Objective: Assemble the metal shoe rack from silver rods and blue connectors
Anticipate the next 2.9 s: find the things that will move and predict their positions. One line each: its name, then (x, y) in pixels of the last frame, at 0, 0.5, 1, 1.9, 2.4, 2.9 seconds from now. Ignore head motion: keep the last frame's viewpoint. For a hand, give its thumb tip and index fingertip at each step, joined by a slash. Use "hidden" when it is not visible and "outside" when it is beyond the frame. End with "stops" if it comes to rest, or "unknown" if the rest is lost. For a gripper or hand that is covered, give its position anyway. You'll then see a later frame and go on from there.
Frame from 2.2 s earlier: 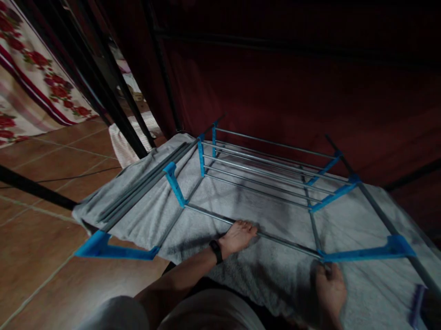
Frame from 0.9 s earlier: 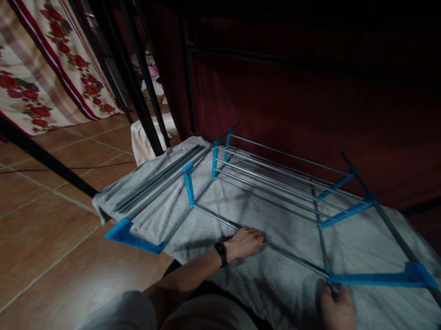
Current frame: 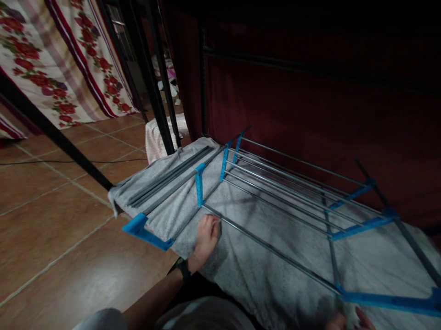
left hand: (215, 223)/(219, 222) (199, 210)/(202, 205) stops

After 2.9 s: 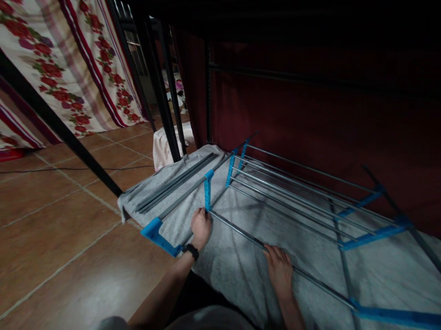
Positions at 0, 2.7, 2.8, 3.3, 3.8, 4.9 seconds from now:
silver metal rod: hidden hidden hidden hidden (255, 263) (272, 242)
right hand: (267, 253)/(263, 247) (270, 274)/(260, 263) (270, 274)/(259, 263) (277, 270)/(272, 263) (320, 284)/(312, 278) (361, 273)/(350, 270)

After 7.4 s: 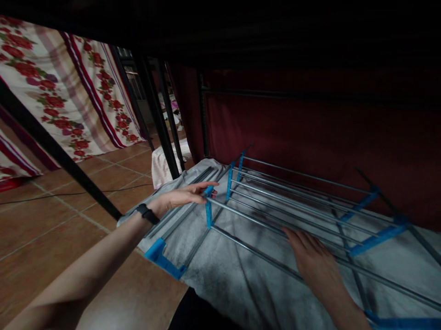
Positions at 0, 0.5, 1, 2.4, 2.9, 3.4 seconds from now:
silver metal rod: (292, 235) (290, 233) (288, 232) (301, 232) (297, 232) (297, 232)
left hand: (208, 204)/(219, 187) (210, 203)/(219, 188) (213, 187)/(220, 189) unknown
right hand: (298, 244)/(285, 232) (297, 243)/(285, 231) (294, 242)/(286, 231) (299, 240)/(307, 245) (299, 241)/(307, 246) (307, 244)/(307, 241)

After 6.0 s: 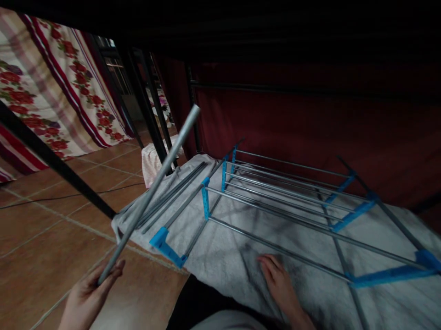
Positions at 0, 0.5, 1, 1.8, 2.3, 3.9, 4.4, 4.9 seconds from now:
silver metal rod: hidden hidden (253, 277) (260, 244) (260, 233) (279, 234) (278, 231) (277, 224)
right hand: (266, 266)/(257, 262) (268, 271)/(261, 263) (323, 284)/(322, 274) (341, 259)/(336, 255) (344, 255)/(340, 251) (216, 215)/(210, 215) (213, 215)/(206, 208) (215, 210)/(209, 202)

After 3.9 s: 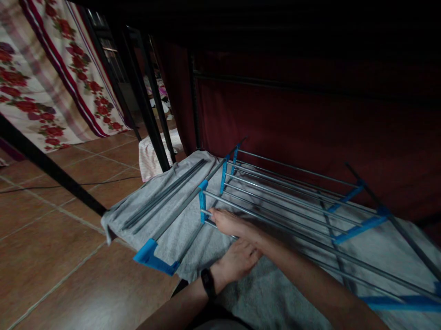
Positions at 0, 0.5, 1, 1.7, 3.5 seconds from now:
silver metal rod: (279, 246) (279, 244) (278, 237) (283, 241) (276, 239)
left hand: (253, 257)/(265, 254) (196, 197)/(206, 203) (200, 194)/(205, 202) (199, 194)/(207, 205) (201, 206)/(197, 203)
right hand: (212, 220)/(206, 219) (209, 220)/(202, 211) (212, 215)/(205, 205) (214, 214)/(207, 209) (268, 252)/(260, 234)

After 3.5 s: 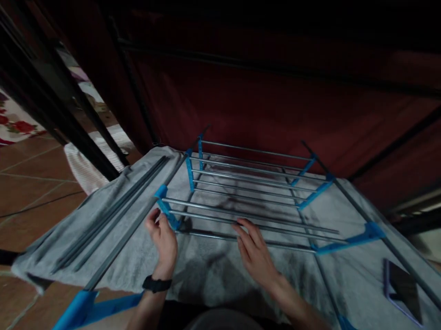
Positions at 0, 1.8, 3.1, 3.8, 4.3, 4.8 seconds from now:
silver metal rod: (249, 225) (256, 235) stops
silver metal rod: hidden (117, 208) (4, 202) (143, 263) (225, 299) (235, 283)
left hand: (162, 214)/(158, 211) (87, 270)/(87, 276) (60, 305)/outside unknown
right hand: (242, 242)/(231, 227) (245, 265)/(237, 254) (244, 261)/(237, 253) (228, 265)/(219, 259) (231, 313)/(229, 326) (231, 290)/(233, 283)

